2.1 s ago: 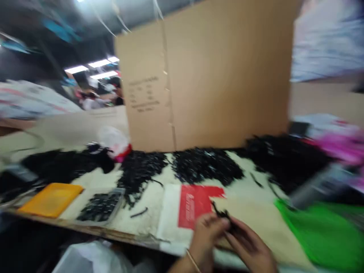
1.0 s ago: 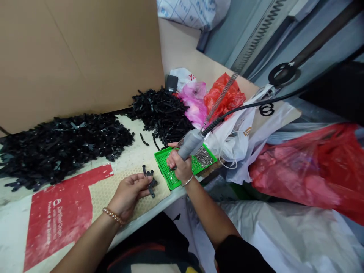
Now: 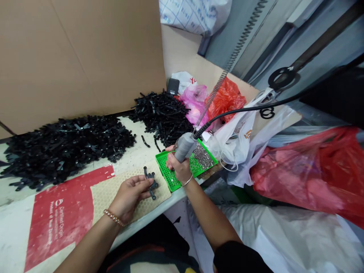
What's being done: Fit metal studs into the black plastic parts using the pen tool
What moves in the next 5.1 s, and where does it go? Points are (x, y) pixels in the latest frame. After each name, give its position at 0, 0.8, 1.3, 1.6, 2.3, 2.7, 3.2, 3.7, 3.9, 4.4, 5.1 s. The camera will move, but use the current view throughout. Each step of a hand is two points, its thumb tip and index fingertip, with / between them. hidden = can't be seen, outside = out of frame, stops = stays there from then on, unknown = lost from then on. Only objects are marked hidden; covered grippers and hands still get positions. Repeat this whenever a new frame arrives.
grey pen-style electric screwdriver: (183, 149) (176, 145) (172, 147) (171, 147) (166, 149) (161, 149) (190, 148) (187, 147) (187, 148) (195, 149) (174, 158)
right hand: (168, 154)/(168, 152) (160, 147)/(157, 141) (156, 149)/(155, 144) (156, 150)/(155, 145) (149, 156)/(150, 152) (145, 158)/(144, 152) (174, 150)/(173, 145) (171, 151)/(170, 147) (171, 152)/(170, 148) (178, 150)/(176, 144) (157, 162)/(156, 155)

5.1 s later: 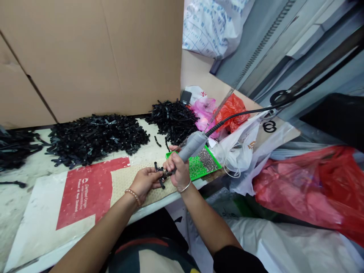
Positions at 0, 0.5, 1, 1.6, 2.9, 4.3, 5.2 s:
grey pen-style electric screwdriver: (189, 148) (189, 149) (188, 151) (191, 151) (195, 150) (206, 141) (185, 143)
right hand: (173, 153)/(171, 149) (173, 154)/(170, 150) (171, 156)/(168, 151) (173, 156)/(172, 150) (176, 157)/(174, 152) (191, 143)/(188, 138) (170, 146)/(167, 144)

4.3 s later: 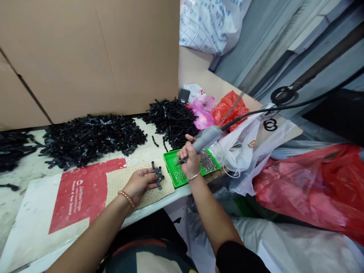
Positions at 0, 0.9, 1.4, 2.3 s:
grey pen-style electric screwdriver: (203, 141) (181, 143) stops
right hand: (187, 144)/(185, 138) (164, 147)/(163, 144) (163, 149)/(162, 145) (161, 150)/(160, 146)

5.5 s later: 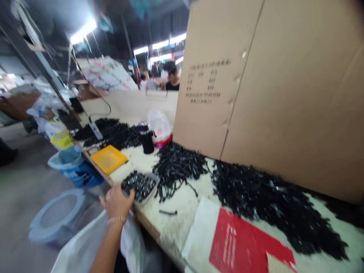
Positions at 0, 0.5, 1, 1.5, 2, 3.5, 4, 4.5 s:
black plastic arm with knob end: (168, 212) (168, 212) (171, 208) (177, 204) (224, 228) hidden (260, 264) (260, 266)
left hand: (132, 188)/(123, 183) (131, 188)/(128, 184) (172, 216)/(175, 206) (185, 214)/(184, 207) (220, 223)/(222, 214) unknown

